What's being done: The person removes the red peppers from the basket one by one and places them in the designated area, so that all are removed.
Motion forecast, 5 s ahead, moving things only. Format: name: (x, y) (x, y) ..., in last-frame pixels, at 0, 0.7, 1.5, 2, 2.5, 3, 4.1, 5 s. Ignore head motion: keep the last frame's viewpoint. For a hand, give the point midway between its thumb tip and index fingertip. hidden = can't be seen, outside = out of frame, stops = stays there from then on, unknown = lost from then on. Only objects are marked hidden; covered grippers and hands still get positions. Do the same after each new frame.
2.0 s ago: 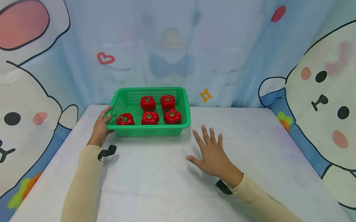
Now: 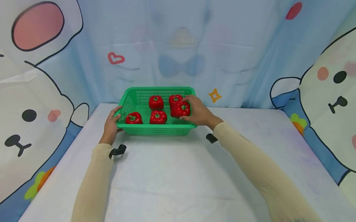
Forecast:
red bell pepper: (181, 110) (213, 94) (210, 106) (209, 106) stops
red bell pepper: (159, 118) (159, 118) (159, 118) (159, 118) (159, 118) (159, 118) (159, 115) (199, 93)
right hand: (192, 109) (221, 92) (221, 102) (221, 101) (202, 97) (172, 112) (171, 114) (208, 89)

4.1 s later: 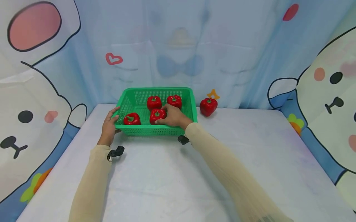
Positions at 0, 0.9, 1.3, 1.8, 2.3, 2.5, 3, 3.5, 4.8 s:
red bell pepper: (157, 116) (197, 93) (234, 91) (232, 106) (230, 107) stops
right hand: (170, 115) (206, 90) (244, 88) (242, 102) (241, 103) (242, 99) (188, 105) (150, 114) (142, 116)

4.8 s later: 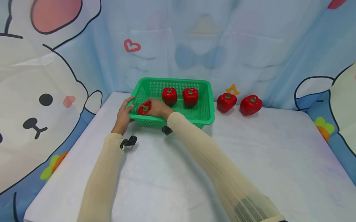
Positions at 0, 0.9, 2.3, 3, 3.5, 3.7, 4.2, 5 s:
red bell pepper: (146, 109) (169, 92) (284, 103) (275, 110) stops
right hand: (156, 108) (179, 88) (296, 98) (289, 102) (232, 90) (211, 96) (200, 86) (198, 92)

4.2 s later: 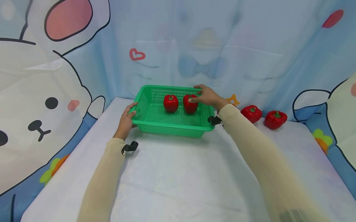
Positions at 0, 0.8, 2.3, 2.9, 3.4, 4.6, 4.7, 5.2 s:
red bell pepper: (190, 104) (190, 103) (210, 95) (228, 124) (228, 127) (233, 125) stops
right hand: (202, 94) (199, 100) (220, 92) (237, 121) (238, 124) (183, 96) (182, 97) (180, 99)

